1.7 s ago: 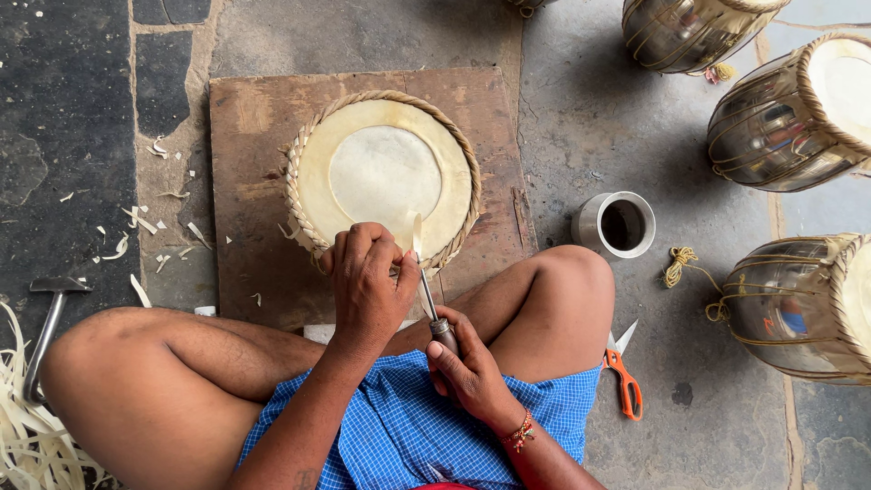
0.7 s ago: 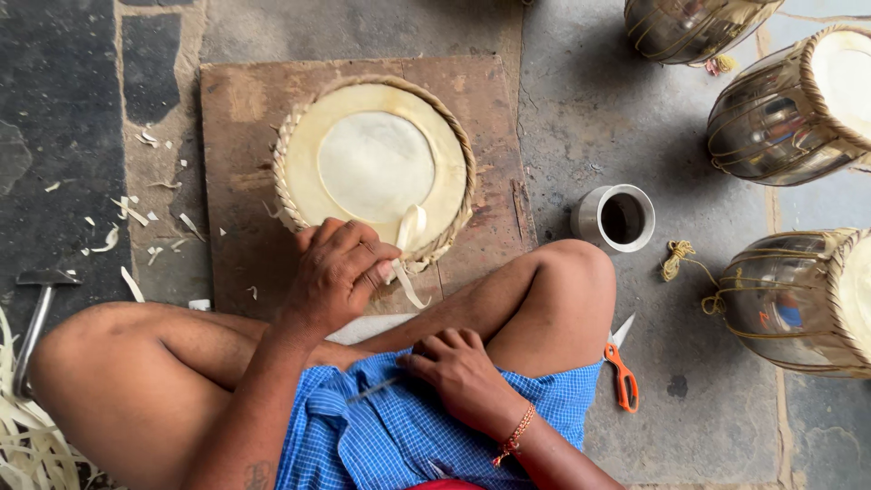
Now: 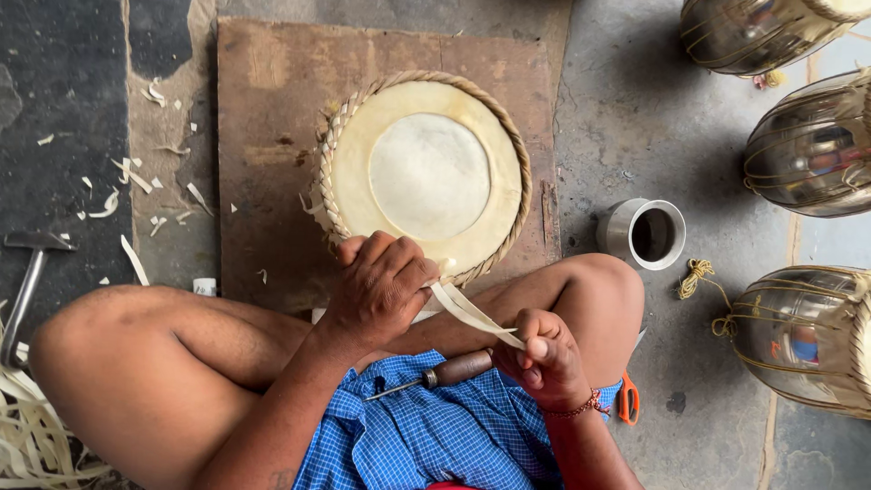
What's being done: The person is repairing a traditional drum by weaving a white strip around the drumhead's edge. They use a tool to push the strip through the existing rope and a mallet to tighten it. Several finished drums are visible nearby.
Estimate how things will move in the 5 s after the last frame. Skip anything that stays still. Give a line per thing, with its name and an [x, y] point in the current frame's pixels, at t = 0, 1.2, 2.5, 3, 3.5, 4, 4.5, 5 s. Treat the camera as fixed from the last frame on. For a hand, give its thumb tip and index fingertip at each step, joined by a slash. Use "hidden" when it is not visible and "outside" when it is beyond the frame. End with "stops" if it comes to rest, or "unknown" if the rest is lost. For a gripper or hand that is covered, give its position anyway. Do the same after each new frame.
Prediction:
metal drum with cream head and partly woven rim: [423, 180] [412, 178] [403, 192] [400, 189] [404, 195] [397, 185] [437, 232] [451, 237]
awl with dark wooden handle: [442, 374] [454, 393] [494, 246] [494, 249] [476, 241] [455, 238] [470, 358] [470, 358]
white rawhide strip: [470, 313] [408, 284] [439, 78] [440, 74] [433, 101] [450, 76] [506, 268] [483, 277]
left hand: [427, 283]/[433, 272] [413, 270]/[409, 264] [432, 138]/[419, 145] [432, 136]/[419, 144] [461, 174]/[421, 146] [444, 161]/[434, 144] [476, 274]/[483, 274] [483, 290]/[477, 277]
right hand: [543, 333]/[537, 358] [509, 367]/[498, 361] [498, 284]/[509, 233] [496, 284]/[504, 231] [482, 259]/[486, 218] [445, 276]/[466, 205] [525, 295]/[489, 299] [502, 296]/[487, 267]

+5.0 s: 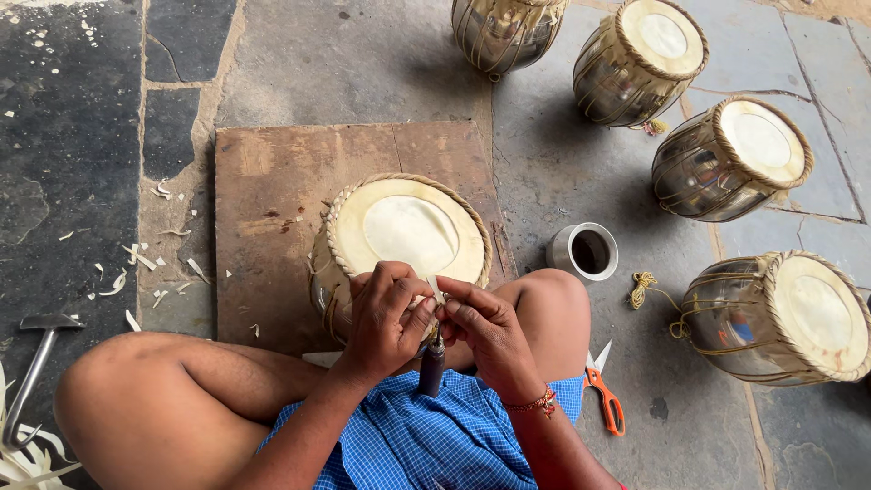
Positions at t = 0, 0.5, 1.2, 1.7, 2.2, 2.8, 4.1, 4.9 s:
metal drum with cream head and partly woven rim: [401, 259] [399, 260] [397, 256] [399, 253] [377, 253] [379, 250] [370, 242] [369, 249]
awl with dark wooden handle: [433, 361] [433, 361] [433, 361] [433, 361] [417, 313] [412, 427] [414, 399] [458, 350]
white rawhide strip: [435, 291] [436, 290] [441, 302] [437, 304] [424, 188] [401, 209] [410, 260] [391, 189]
left hand: [435, 299]/[428, 290] [443, 304]/[430, 299] [441, 301]/[431, 297] [444, 321]/[440, 306] [409, 239]/[405, 223] [397, 250]/[394, 244] [395, 258]/[386, 231] [408, 255]/[387, 224]
right hand: [455, 307]/[440, 287] [470, 305]/[455, 276] [455, 311]/[451, 299] [472, 309]/[476, 302] [421, 338]/[412, 294] [426, 427]/[399, 416] [422, 279]/[420, 278] [456, 388]/[458, 351]

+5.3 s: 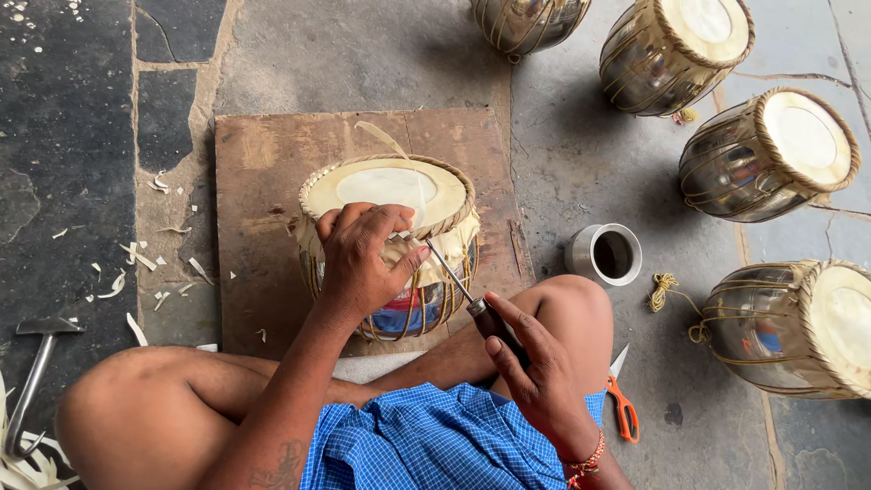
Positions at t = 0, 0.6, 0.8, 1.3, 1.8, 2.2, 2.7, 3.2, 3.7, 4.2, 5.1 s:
metal drum with cream head and partly woven rim: [388, 245] [388, 239] [388, 237] [390, 237] [388, 237] [385, 236] [402, 229] [420, 252] [419, 259] stops
awl with dark wooden handle: [487, 317] [473, 319] [466, 312] [448, 298] [459, 298] [448, 295] [444, 314] [446, 370] stops
white rawhide strip: [414, 177] [416, 178] [416, 175] [401, 172] [400, 184] [406, 187] [427, 211] [490, 277] [470, 322] [476, 311] [459, 298]
left hand: [428, 251]/[410, 218] [438, 249]/[412, 220] [441, 244]/[411, 219] [437, 230]/[399, 210] [433, 233]/[396, 212] [437, 236]/[401, 215] [451, 262]/[423, 239] [467, 312]/[452, 287] [458, 313]/[444, 296] [457, 314]/[461, 292] [459, 323]/[453, 296]
right hand: [490, 340]/[490, 295] [478, 346]/[479, 299] [466, 331]/[471, 288] [460, 310]/[448, 278] [480, 301]/[458, 278] [456, 305]/[450, 273] [434, 328]/[453, 281] [502, 257]/[471, 280] [542, 337]/[521, 317] [497, 318]/[473, 298] [461, 323]/[444, 294]

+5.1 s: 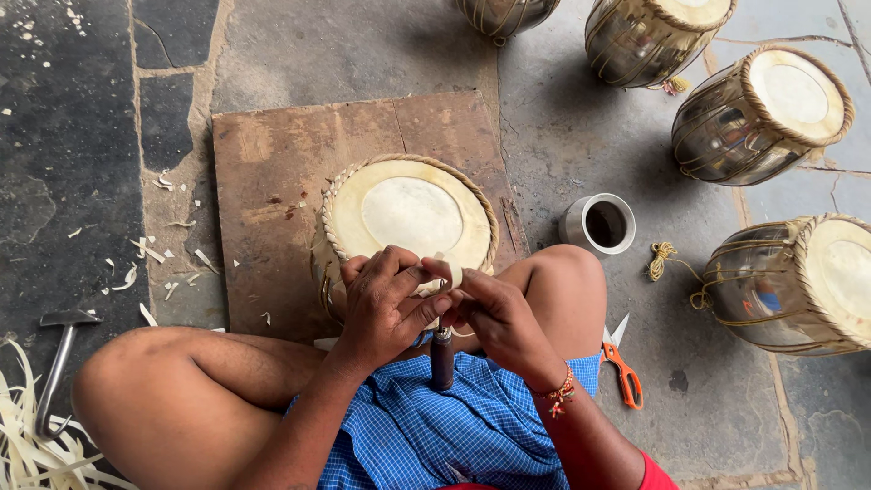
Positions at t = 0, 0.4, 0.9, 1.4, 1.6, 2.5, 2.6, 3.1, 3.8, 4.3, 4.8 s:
awl with dark wooden handle: [442, 348] [442, 348] [442, 348] [442, 348] [442, 348] [442, 348] [442, 348] [442, 348] [447, 263] [436, 384] [449, 377]
white rawhide strip: [449, 275] [433, 265] [420, 265] [424, 270] [420, 272] [413, 275] [419, 276] [425, 283] [413, 230] [445, 310] [449, 320]
left hand: [449, 299]/[443, 274] [439, 288]/[431, 282] [433, 282]/[423, 286] [435, 286]/[425, 289] [429, 285]/[421, 286] [428, 284]/[417, 280] [434, 287]/[421, 287] [440, 293]/[424, 296] [417, 200]/[410, 190] [421, 256]/[417, 252] [435, 294]/[425, 260]
right hand: [453, 299]/[435, 272] [458, 298]/[452, 252] [462, 295]/[453, 271] [446, 298]/[443, 278] [445, 296]/[441, 279] [444, 297]/[441, 280] [442, 297]/[439, 279] [452, 297]/[459, 289] [431, 288]/[431, 249] [446, 388]/[434, 374] [440, 314]/[450, 309]

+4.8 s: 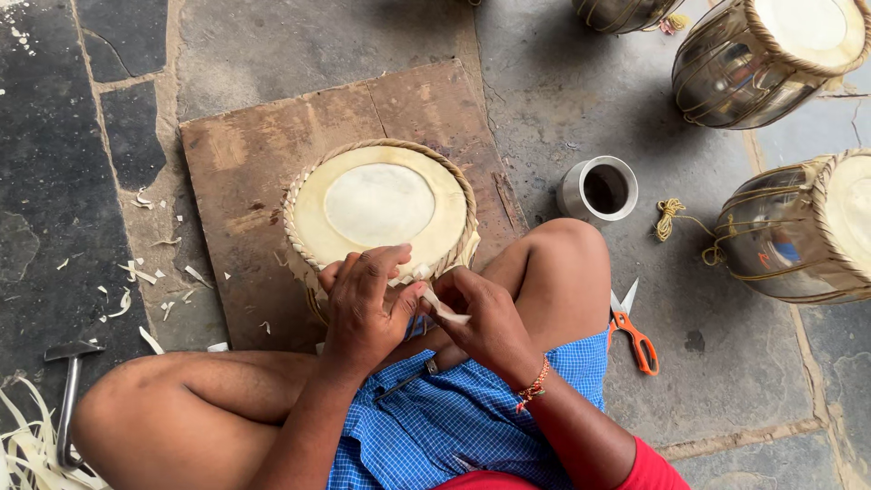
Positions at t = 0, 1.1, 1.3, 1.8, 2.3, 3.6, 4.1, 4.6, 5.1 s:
metal drum with cream head and partly woven rim: [381, 229] [372, 224] [378, 229] [408, 213] [437, 214] [418, 246] [365, 236] [356, 217] [347, 211]
awl with dark wooden handle: [435, 365] [435, 365] [435, 365] [435, 365] hidden hidden [384, 208] [311, 191] [332, 190]
white rawhide strip: [442, 309] [420, 289] [426, 280] [458, 283] [478, 295] [432, 355] [400, 329] stops
left hand: [423, 285]/[408, 252] [404, 255]/[388, 236] [413, 252]/[398, 241] [442, 236]/[424, 220] [482, 263]/[468, 255] [441, 290]/[429, 289] [383, 291]/[379, 266] [369, 269]/[365, 241] [353, 240]/[356, 230]
right hand: [432, 303]/[443, 298] [456, 290]/[469, 283] [437, 285]/[458, 281] [503, 289]/[518, 285] [497, 239]/[510, 227] [466, 118]/[479, 109] [487, 161]/[490, 144] [406, 146]/[387, 152] [341, 112]/[326, 136]

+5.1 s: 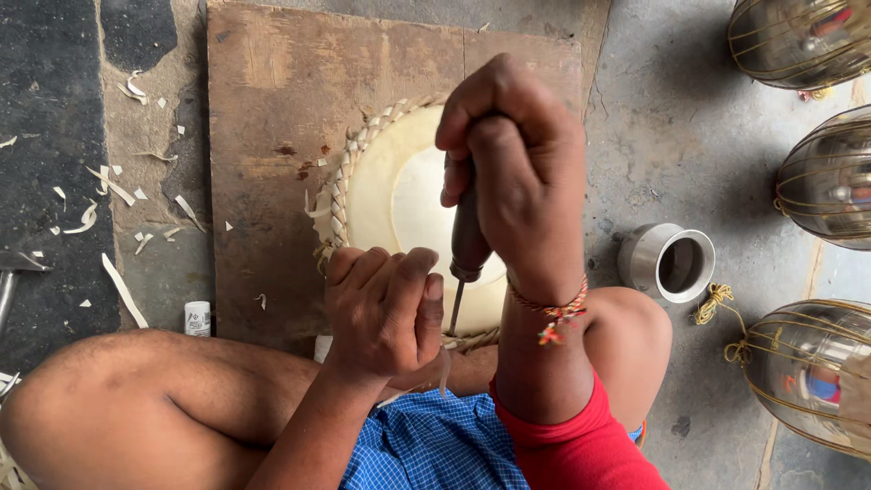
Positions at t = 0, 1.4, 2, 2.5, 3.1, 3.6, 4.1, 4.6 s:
metal drum with cream head and partly woven rim: [429, 225] [476, 252] [476, 252] [476, 252] [476, 252] [476, 252] [476, 252] [474, 234]
awl with dark wooden handle: [468, 245] [503, 305] [503, 305] [503, 305] [503, 305] [503, 305] [503, 305] [756, 228]
white rawhide strip: [444, 370] [439, 339] [418, 333] [425, 330] [435, 326] [437, 325] [439, 359] [439, 359]
left hand: [430, 270]/[430, 250] [442, 352]/[424, 355] [418, 344]/[421, 329] [431, 344]/[424, 344] [430, 338]/[423, 339] [437, 335]/[427, 337] [445, 349]/[457, 333] [450, 343]/[478, 330]
right hand: [486, 107]/[456, 136] [437, 387]/[440, 374] [411, 390]/[412, 386] [446, 360]/[452, 349] [459, 358]/[461, 349] [456, 355]/[459, 333] [493, 330]/[519, 307] outside/[760, 133]

